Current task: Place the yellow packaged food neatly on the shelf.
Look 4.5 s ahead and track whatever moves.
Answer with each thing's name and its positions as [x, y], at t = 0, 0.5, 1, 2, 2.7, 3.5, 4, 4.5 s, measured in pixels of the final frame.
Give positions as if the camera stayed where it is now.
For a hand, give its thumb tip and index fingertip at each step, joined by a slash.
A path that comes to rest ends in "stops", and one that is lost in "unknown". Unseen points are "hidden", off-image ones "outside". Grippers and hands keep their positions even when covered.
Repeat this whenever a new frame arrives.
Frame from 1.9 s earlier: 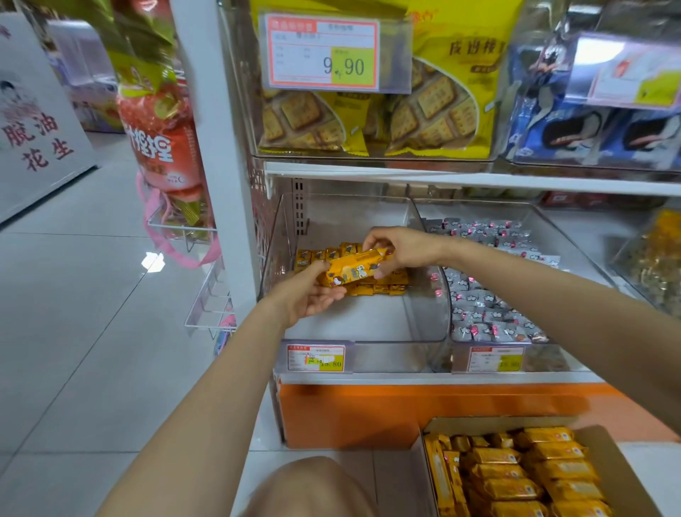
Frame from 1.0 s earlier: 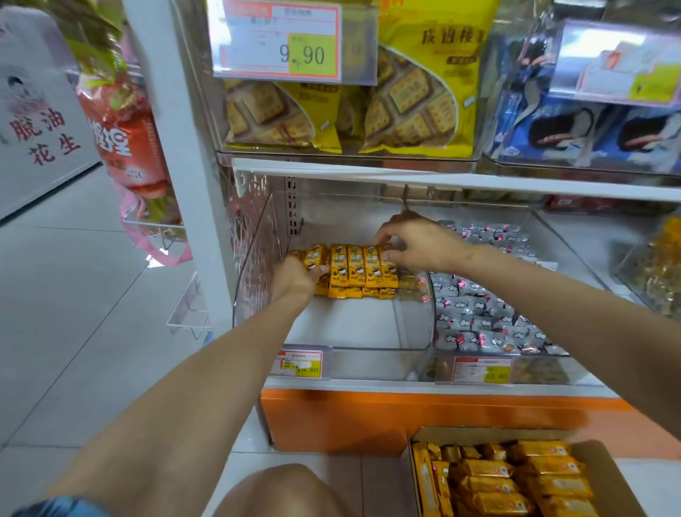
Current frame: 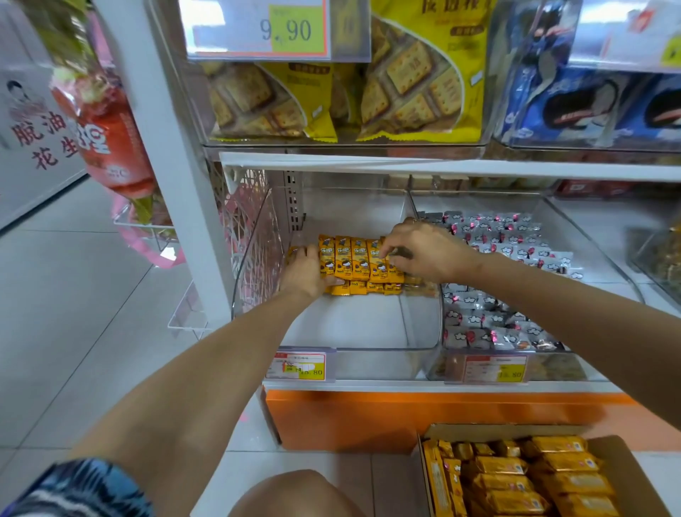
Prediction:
yellow snack packet: hidden hidden hidden hidden hidden hidden [556, 473] [629, 404]
yellow snack packet: hidden hidden hidden hidden hidden hidden [559, 498] [631, 447]
yellow snack packet: hidden hidden hidden hidden outside outside [515, 516] [462, 414]
left hand: [340, 280]/[315, 251] [346, 296]/[314, 254] [386, 336]/[394, 316] [439, 472]/[454, 459] outside outside outside/[499, 497] [412, 442]/[425, 391]
right hand: [389, 254]/[379, 254] [391, 253]/[380, 254] [459, 319]/[442, 304] outside/[507, 481] outside/[512, 479] outside/[520, 478] outside/[559, 452] [658, 472]/[621, 364]

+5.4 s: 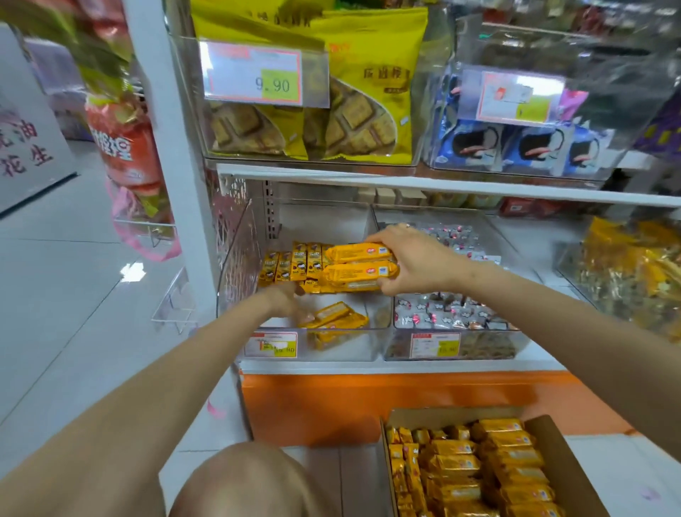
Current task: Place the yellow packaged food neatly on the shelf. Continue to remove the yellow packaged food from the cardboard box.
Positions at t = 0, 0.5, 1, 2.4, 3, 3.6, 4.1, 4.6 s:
yellow snack packet: [356, 253] [317, 292] [324, 303] [280, 247] [281, 259] stops
yellow snack packet: [360, 273] [324, 306] [330, 321] [327, 321] [323, 320] [311, 289] [304, 279] [268, 247]
left hand: [311, 316]/[300, 292] [298, 321]/[288, 294] [311, 312]/[297, 294] [288, 256]/[281, 271] [294, 290]/[286, 283] [303, 307]/[294, 298] [300, 295]/[287, 283] [284, 306]/[272, 286]
right hand: [378, 285]/[364, 243] [340, 310]/[322, 279] [340, 302]/[332, 297] [346, 280]/[332, 269] [338, 328]/[329, 313] [325, 293]/[315, 268] [329, 280]/[315, 258] [289, 240]/[279, 227]

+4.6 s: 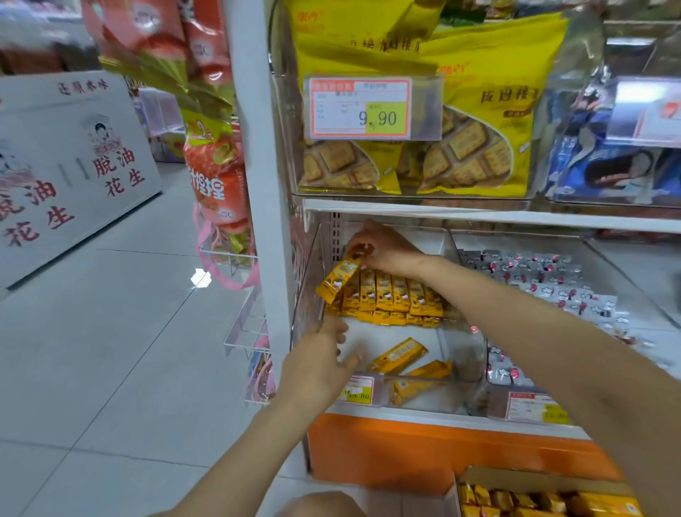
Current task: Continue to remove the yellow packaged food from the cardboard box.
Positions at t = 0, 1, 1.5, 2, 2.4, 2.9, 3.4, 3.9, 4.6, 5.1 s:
yellow snack packet: [339, 277] [328, 296] [336, 296] [336, 290] stops
yellow snack packet: [397, 356] [397, 356] [397, 356] [397, 356] [404, 355] [374, 351] [372, 338] [376, 342] [361, 344] [370, 350]
yellow snack packet: [422, 379] [422, 379] [422, 379] [422, 379] [422, 379] [419, 379] [422, 331] [415, 323] [424, 346] [415, 363]
left hand: [358, 346]/[345, 321] [371, 337]/[364, 323] [360, 330]/[354, 315] [362, 332]/[356, 321] [399, 365]/[378, 337] [368, 362]/[353, 358] [357, 309]/[357, 317] [371, 336]/[362, 323] [366, 337]/[347, 337] [370, 359]/[354, 359]
right hand: [360, 268]/[349, 254] [355, 283]/[316, 283] [346, 312]/[325, 285] [369, 306]/[342, 267] [443, 310]/[421, 279] [437, 373]/[419, 361] [422, 329]/[422, 311] [411, 314]/[401, 297] [424, 326]/[430, 321] [414, 316]/[408, 312]

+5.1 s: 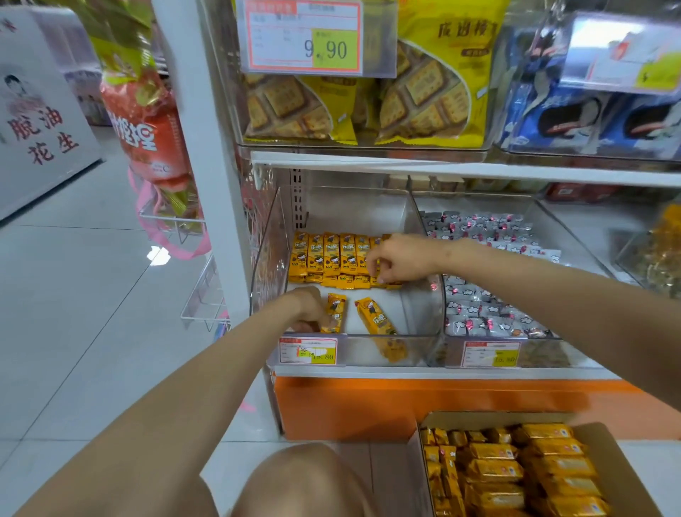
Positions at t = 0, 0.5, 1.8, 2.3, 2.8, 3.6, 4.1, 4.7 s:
yellow snack packet: [334, 313] [384, 311] stops
yellow snack packet: [378, 323] [403, 315] stops
yellow snack packet: hidden hidden hidden hidden [500, 454] [498, 457] [470, 445] [472, 451]
yellow snack packet: hidden hidden hidden hidden [503, 472] [504, 476] [471, 466] [477, 479]
left hand: [335, 322]/[319, 324] [393, 330]/[380, 322] [394, 313]/[377, 283] [490, 491]/[486, 471] [477, 498]/[479, 454] [488, 488]/[474, 439] [460, 476]/[444, 427] [465, 490]/[452, 431]
right hand: [376, 278]/[371, 274] [405, 257]/[395, 257] [461, 290]/[449, 286] [543, 516]/[522, 487] outside/[502, 500] outside/[496, 490] [518, 515]/[501, 477] outside/[503, 465]

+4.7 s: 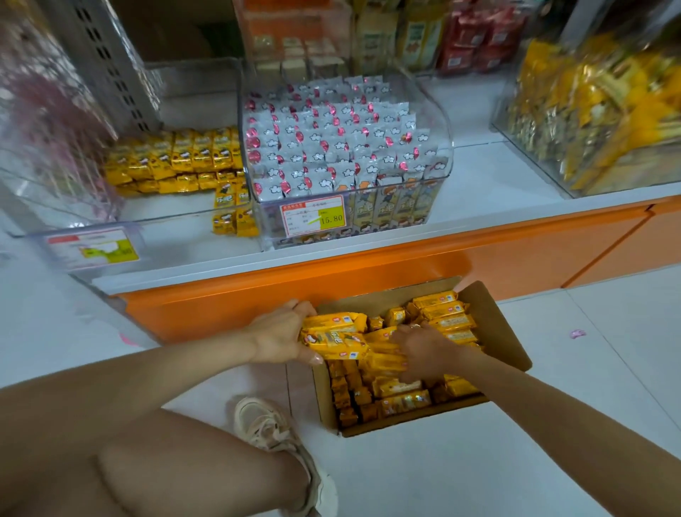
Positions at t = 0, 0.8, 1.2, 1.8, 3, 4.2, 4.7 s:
yellow snack packet: [334, 323] [134, 166] [184, 201] [188, 210] [188, 210] [188, 210] [196, 205]
yellow snack packet: [336, 345] [147, 186] [147, 194] [146, 203] [152, 213] [162, 214] [173, 207]
yellow snack packet: [384, 362] [300, 182] [223, 109] [165, 131] [158, 130] stops
yellow snack packet: [383, 345] [305, 155] [237, 90] [170, 121] [162, 116] stops
left hand: [325, 357]/[320, 312] [161, 198]/[120, 192] [187, 206]/[156, 197] [133, 202]/[122, 198] [144, 222]/[126, 229] [164, 222]/[156, 222] [194, 225]/[176, 220]
right hand: [395, 376]/[389, 336] [322, 225]/[303, 137] [249, 147]/[238, 80] [180, 146]/[180, 108] [210, 211]/[190, 208] [196, 185]/[184, 203] [192, 157]/[184, 174]

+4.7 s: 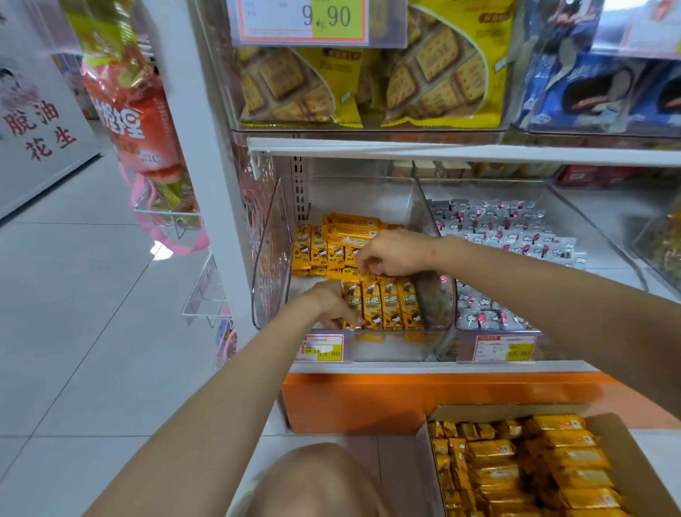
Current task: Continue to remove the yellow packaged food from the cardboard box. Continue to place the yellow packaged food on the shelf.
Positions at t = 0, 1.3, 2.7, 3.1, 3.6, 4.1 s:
yellow snack packet: [351, 236] [349, 241] [343, 264] [319, 297] [335, 303] [331, 306]
yellow snack packet: [352, 222] [350, 225] [382, 223] [380, 234] [376, 242] [348, 252]
left hand: [365, 322]/[347, 313] [348, 278]/[320, 263] [333, 265]/[315, 245] [324, 299]/[302, 296] [335, 329]/[325, 299] [340, 255]/[335, 262]
right hand: [375, 262]/[361, 274] [362, 254]/[354, 218] [397, 234]/[391, 210] [396, 243]/[388, 220] [386, 248]/[376, 227] [368, 265]/[355, 234]

